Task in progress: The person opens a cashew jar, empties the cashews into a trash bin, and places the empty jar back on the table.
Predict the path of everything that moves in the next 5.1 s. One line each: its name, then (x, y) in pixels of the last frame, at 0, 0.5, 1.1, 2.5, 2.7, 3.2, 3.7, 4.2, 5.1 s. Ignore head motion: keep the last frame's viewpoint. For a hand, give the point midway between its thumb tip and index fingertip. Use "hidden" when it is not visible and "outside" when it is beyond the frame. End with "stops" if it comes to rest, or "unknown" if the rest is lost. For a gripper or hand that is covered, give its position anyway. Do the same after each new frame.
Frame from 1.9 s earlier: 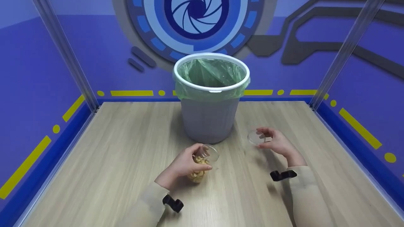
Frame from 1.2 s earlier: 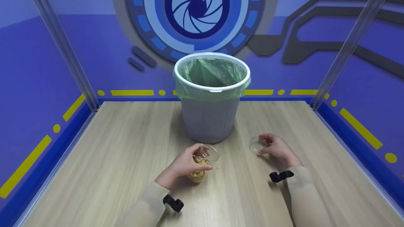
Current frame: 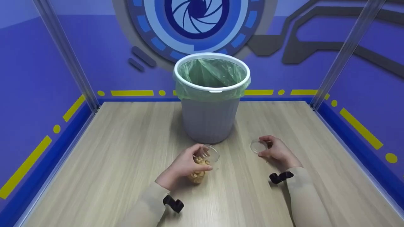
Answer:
clear plastic jar: (202, 165) (202, 165) (202, 165) (198, 159) (196, 156) (189, 140) (181, 126) (174, 104) (166, 74)
cashews: (199, 170) (199, 170) (199, 171) (195, 164) (192, 161) (187, 146) (180, 132) (173, 110) hidden
left hand: (213, 161) (213, 161) (213, 161) (208, 156) (206, 152) (199, 137) (190, 120) (184, 97) (182, 72)
right hand: (260, 148) (260, 148) (261, 147) (264, 134) (264, 128) (263, 106) (259, 88) (252, 74) (248, 75)

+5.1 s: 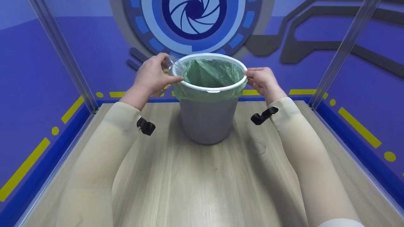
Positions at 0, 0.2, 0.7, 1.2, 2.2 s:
clear plastic jar: (164, 74) (164, 68) (166, 62) (169, 59) (174, 58)
left hand: (179, 73) (181, 69) (182, 64) (183, 63) (189, 62)

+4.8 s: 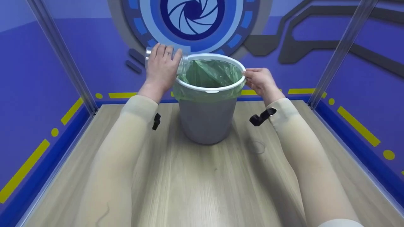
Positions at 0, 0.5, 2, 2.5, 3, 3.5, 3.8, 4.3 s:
clear plastic jar: (167, 61) (161, 64) (157, 90) (160, 103) (179, 120) (189, 132) (196, 140) (203, 150)
left hand: (179, 60) (178, 64) (161, 84) (166, 99) (183, 115) (195, 129) (202, 137) (209, 148)

